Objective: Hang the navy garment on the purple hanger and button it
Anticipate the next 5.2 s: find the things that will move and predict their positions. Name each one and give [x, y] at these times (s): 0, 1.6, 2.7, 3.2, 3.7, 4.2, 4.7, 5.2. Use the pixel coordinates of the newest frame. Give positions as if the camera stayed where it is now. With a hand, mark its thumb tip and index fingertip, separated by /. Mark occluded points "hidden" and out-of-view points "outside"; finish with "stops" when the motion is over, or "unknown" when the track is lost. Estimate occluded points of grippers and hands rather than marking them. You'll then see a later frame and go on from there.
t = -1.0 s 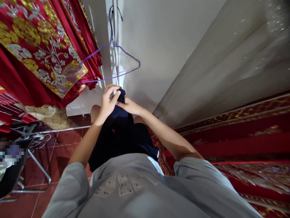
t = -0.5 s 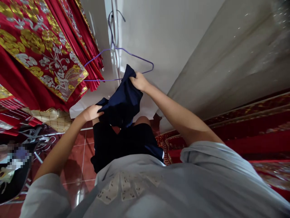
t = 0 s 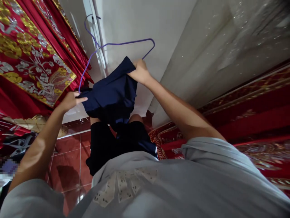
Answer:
navy garment: [112, 97] [116, 84] [110, 116] [108, 86] [107, 92] [110, 87] [116, 85] [116, 85]
purple wire hanger: [108, 58] [100, 56] [98, 85] [119, 58] [104, 63] [109, 61] stops
left hand: [89, 99]/[83, 100] [77, 53]/[76, 54] [102, 76]/[98, 85] [81, 79]/[97, 82] unknown

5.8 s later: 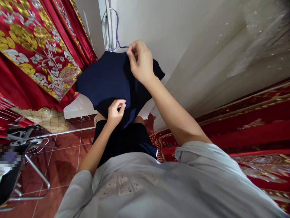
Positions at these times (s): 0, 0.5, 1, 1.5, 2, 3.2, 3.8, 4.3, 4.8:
navy garment: [119, 85] [121, 86] [115, 86] [117, 117] [126, 103] [121, 96] [124, 90] [124, 86] [125, 79]
purple wire hanger: [119, 59] [119, 59] [112, 60] [116, 59] [116, 59] [128, 55] [117, 57] [117, 58] [121, 45]
left hand: [125, 103]/[126, 102] [123, 60]/[120, 65] unknown
right hand: [124, 51]/[126, 56] [122, 67]/[124, 72] [124, 103]/[122, 103] [123, 121]/[119, 117] [120, 84]/[117, 85] [143, 70]/[150, 74] [157, 54]/[153, 61] unknown

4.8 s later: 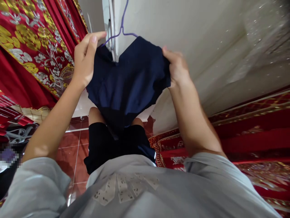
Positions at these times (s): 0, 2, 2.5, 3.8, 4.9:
navy garment: [127, 82] [118, 87] [119, 85] stops
purple wire hanger: [124, 48] [113, 63] stops
left hand: [97, 35]/[107, 35] [121, 115]/[120, 115] [120, 118]/[114, 112] [119, 116]/[115, 113] [115, 119]/[108, 115]

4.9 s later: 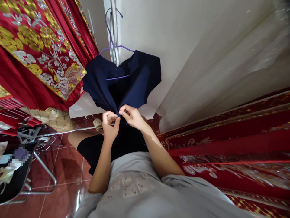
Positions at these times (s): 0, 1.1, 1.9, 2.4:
navy garment: [122, 82] [126, 83] [120, 91] [121, 92]
left hand: [120, 118]/[113, 114] [130, 124]/[127, 124] [130, 69]/[128, 64] [128, 56]/[122, 59]
right hand: [120, 112]/[120, 114] [125, 73]/[127, 77] [128, 60]/[129, 66] [125, 55]/[126, 64]

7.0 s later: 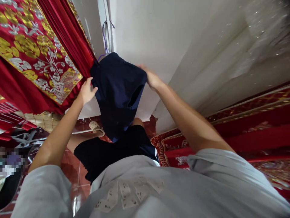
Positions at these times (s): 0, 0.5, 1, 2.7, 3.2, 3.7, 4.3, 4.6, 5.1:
navy garment: [118, 91] [120, 85] [113, 87] [122, 89] [125, 88] [123, 86] stops
purple wire hanger: [109, 64] [109, 60] hidden hidden [118, 63] stops
left hand: [97, 89]/[94, 79] [99, 77]/[94, 66] [87, 47]/[98, 58] [119, 116]/[119, 114] [134, 125]/[130, 117] [130, 125]/[123, 114] [127, 123]/[118, 114] [124, 123]/[119, 117] [126, 124]/[127, 124]
right hand: [135, 66]/[132, 74] [133, 41]/[138, 58] [108, 55]/[115, 67] unknown

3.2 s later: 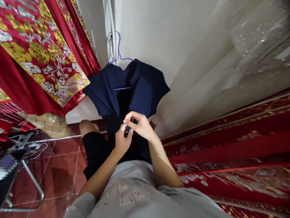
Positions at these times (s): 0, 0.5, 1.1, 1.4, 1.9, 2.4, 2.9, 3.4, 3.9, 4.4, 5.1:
navy garment: [126, 92] [124, 91] [123, 90] [123, 90] [122, 90] [119, 92] [124, 91] [124, 92] [118, 95] [127, 89] [122, 117]
left hand: [134, 129]/[130, 121] [130, 128]/[123, 118] [127, 127]/[118, 117] [124, 126]/[119, 120] [126, 127]/[127, 127] [131, 107]/[133, 102] [127, 72]/[123, 76] [83, 87]/[86, 89] [101, 80]/[99, 83] [87, 81]/[86, 86] [127, 99]/[126, 101]
right hand: [124, 120]/[126, 121] [126, 128]/[127, 124] [126, 120]/[125, 122] [123, 122]/[123, 123] [124, 96]/[124, 99] unknown

